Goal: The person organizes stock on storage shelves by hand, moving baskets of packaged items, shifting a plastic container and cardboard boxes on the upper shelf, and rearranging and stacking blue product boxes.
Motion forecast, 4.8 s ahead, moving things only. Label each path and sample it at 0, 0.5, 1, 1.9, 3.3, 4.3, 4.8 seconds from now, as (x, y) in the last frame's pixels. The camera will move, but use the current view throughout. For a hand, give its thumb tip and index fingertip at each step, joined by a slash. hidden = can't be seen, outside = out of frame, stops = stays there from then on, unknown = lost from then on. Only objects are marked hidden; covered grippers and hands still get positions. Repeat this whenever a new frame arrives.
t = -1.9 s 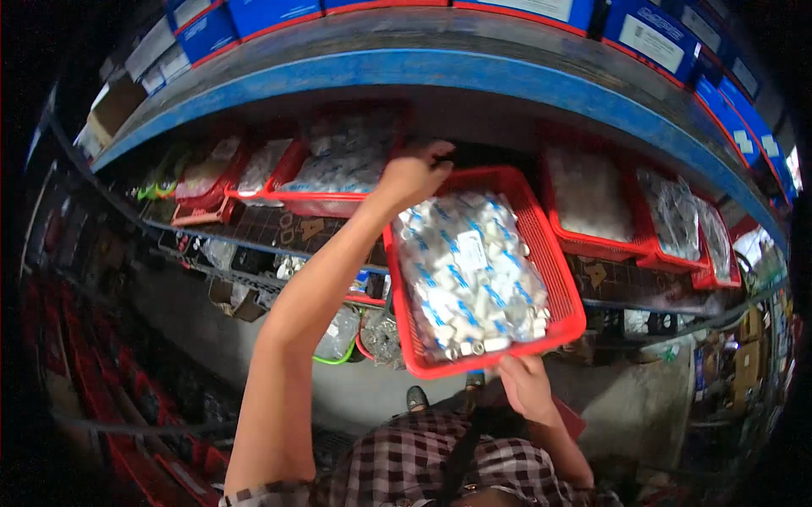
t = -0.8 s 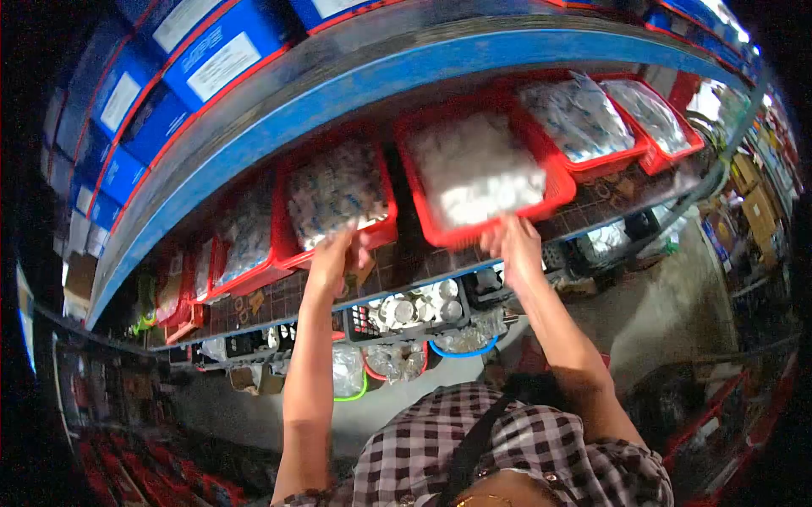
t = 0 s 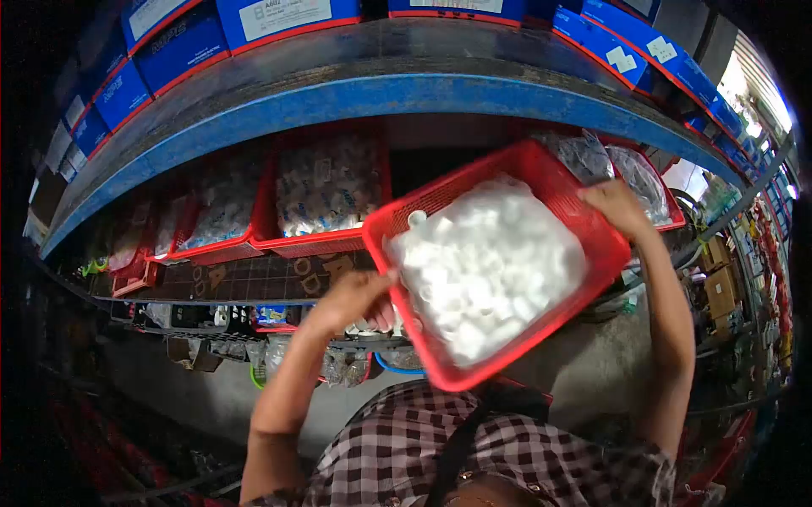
red basket with plain bag of white fittings: (495, 264) (461, 231) (462, 206) (446, 182) stops
red basket with two MPE bags: (225, 205) (225, 205) (225, 205) (188, 307) (224, 234) (229, 207) (229, 207)
small red basket with white handles: (169, 226) (169, 226) (169, 226) (169, 226) (169, 226) (168, 238) (133, 313)
left hand: (394, 271)/(393, 304) (454, 298)/(472, 317) (232, 261)/(249, 267) (147, 351)/(152, 359) (158, 290)/(163, 296) (167, 260)/(175, 265) (127, 355)/(134, 371)
right hand: (581, 196)/(594, 208) (471, 161)/(469, 150) (472, 238)/(477, 232) (202, 248)/(213, 235) (212, 262)/(212, 266) (219, 246)/(216, 256) (145, 265)/(147, 253)

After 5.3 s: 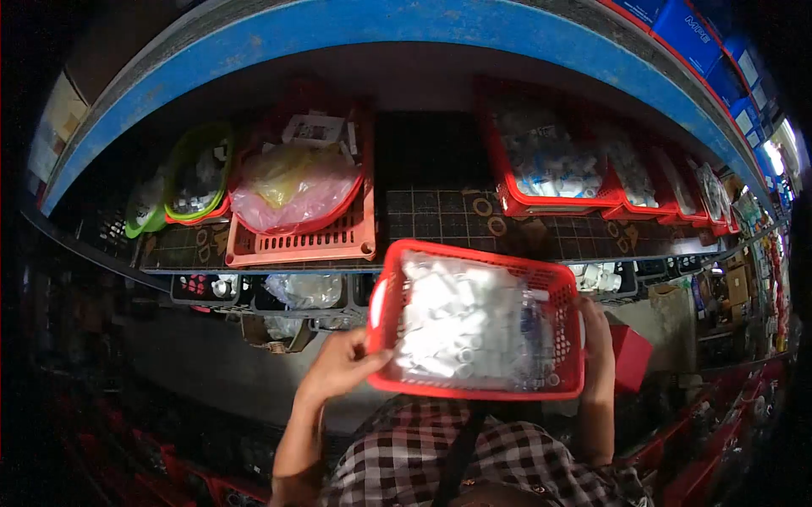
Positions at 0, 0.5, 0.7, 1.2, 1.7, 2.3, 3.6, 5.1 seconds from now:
small red basket with white handles: (477, 322) (455, 252) (440, 205) (428, 154) stops
left hand: (386, 356)/(386, 351) (356, 283)/(355, 270) (302, 335)/(305, 329) (353, 357)/(349, 349) (450, 347)/(433, 329) (414, 386)/(412, 369) (177, 364)/(173, 354) unknown
right hand: (581, 298)/(569, 298) (523, 318)/(510, 314) (492, 266)/(478, 262) (488, 219)/(474, 229) (586, 282)/(581, 285) (512, 299)/(509, 299) (244, 84)/(194, 3) unknown

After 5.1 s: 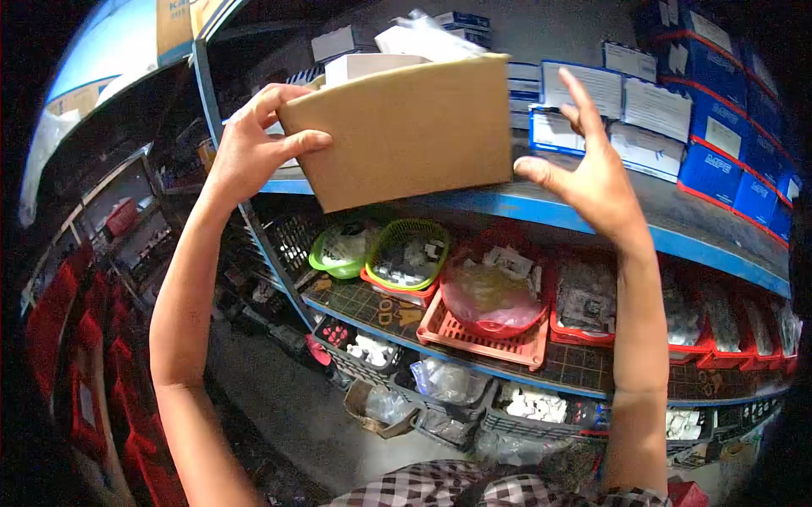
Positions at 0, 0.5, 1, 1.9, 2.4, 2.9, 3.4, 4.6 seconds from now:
brown cardboard box: (406, 127) (482, 125) (431, 118) (476, 115) stops
clear plastic container: (299, 134) (299, 134) (299, 134) (333, 122) (314, 144) (291, 163) (336, 156) (372, 117)
left hand: (325, 138)/(312, 99) (399, 94)/(392, 57) (371, 120)/(373, 96) (340, 94)/(314, 61) (239, 148)/(238, 145) (212, 170)/(210, 148) (216, 167)/(209, 140) (330, 141)/(335, 138)
right hand: (524, 164)/(567, 78) (476, 153)/(560, 65) (470, 190)/(455, 132) (510, 193)/(509, 179) (490, 183)/(494, 167) (292, 157)/(311, 125) (217, 197)/(237, 173) (390, 324)/(390, 310)

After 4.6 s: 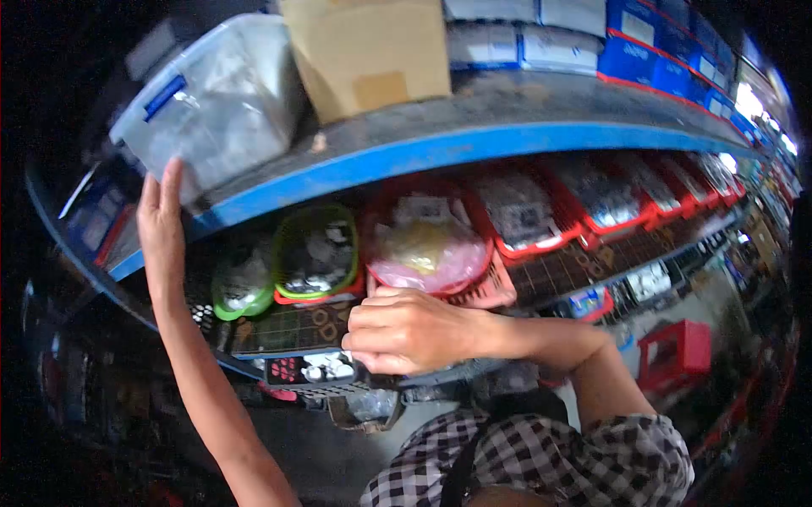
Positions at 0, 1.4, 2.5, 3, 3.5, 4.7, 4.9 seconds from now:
red basket with two MPE bags: (601, 196) (601, 196) (600, 192) (642, 245) (651, 255) (659, 264) (642, 265)
clear plastic container: (213, 112) hidden hidden hidden hidden hidden (666, 94)
left hand: (170, 165)/(176, 159) (557, 270)/(552, 254) (628, 241)/(616, 227) (671, 297)/(664, 292) (704, 298)/(695, 292) (639, 282)/(628, 299) (653, 329)/(647, 327)
right hand: (370, 363)/(359, 347) (643, 336)/(641, 332) (638, 224)/(636, 214) (708, 289)/(707, 282) (685, 261)/(681, 279) (702, 211)/(700, 217) (658, 195)/(655, 203)

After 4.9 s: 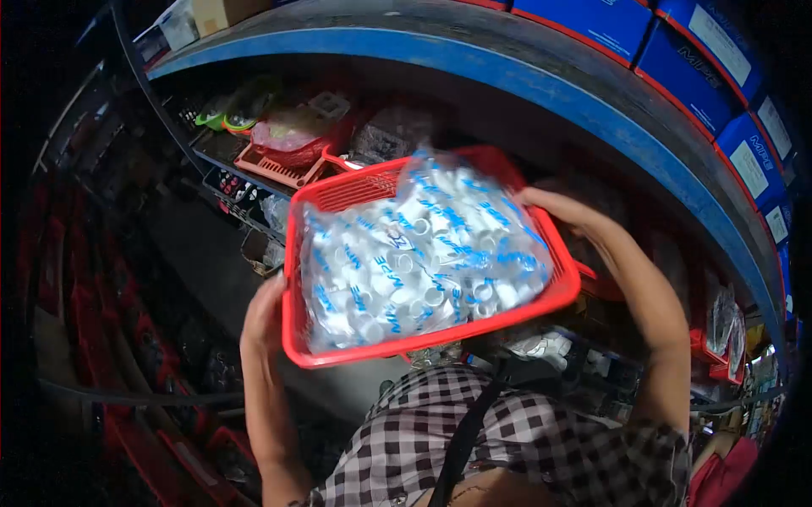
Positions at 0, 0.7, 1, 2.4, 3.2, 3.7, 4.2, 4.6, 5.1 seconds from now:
red basket with blue-printed bag of white fittings: (591, 227) (591, 227) (590, 216) (608, 330) (600, 326) (595, 265) (587, 235) stops
red basket with two MPE bags: (425, 257) (484, 170) (479, 179) stops
left hand: (280, 272)/(301, 278) (487, 210)/(495, 230) (468, 252)/(475, 263) (570, 242)/(544, 274) (532, 338)/(540, 316) (473, 316)/(473, 305) (424, 386)/(411, 369) (432, 395)/(417, 377) (439, 400)/(426, 379)
right hand: (518, 195)/(519, 210) (518, 205)/(513, 193) (577, 249)/(581, 245) (675, 347)/(675, 352) (627, 398)/(619, 389) (615, 312)/(599, 304) (613, 271)/(576, 269) (613, 266)/(573, 272) (601, 263)/(575, 280)

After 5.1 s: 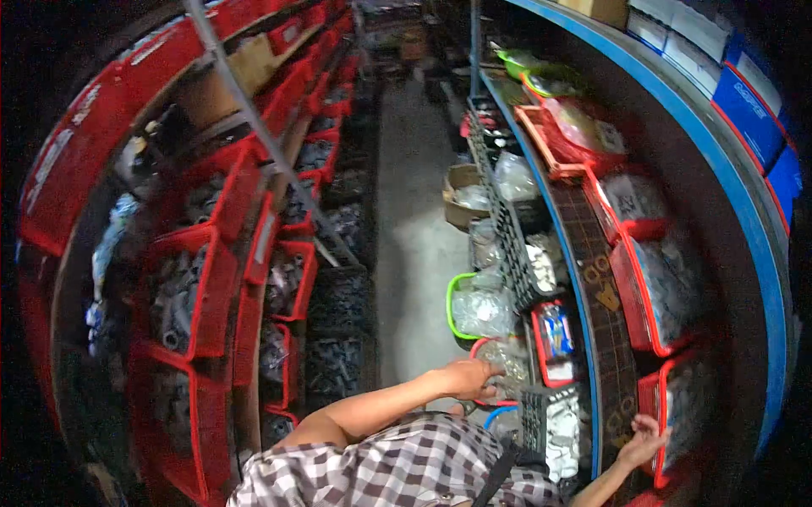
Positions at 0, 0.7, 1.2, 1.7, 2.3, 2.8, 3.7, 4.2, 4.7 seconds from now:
red basket with plain bag of white fittings: outside outside outside outside outside outside outside outside (633, 504)
left hand: (494, 393)/(501, 372) (425, 382)/(427, 368) (430, 383)/(433, 370) (463, 440)/(469, 422) outside (678, 503)/(695, 485) outside outside outside
right hand: (670, 428)/(646, 422) (677, 429)/(645, 423) (675, 429)/(643, 420) (652, 448)/(627, 441) outside outside outside outside outside

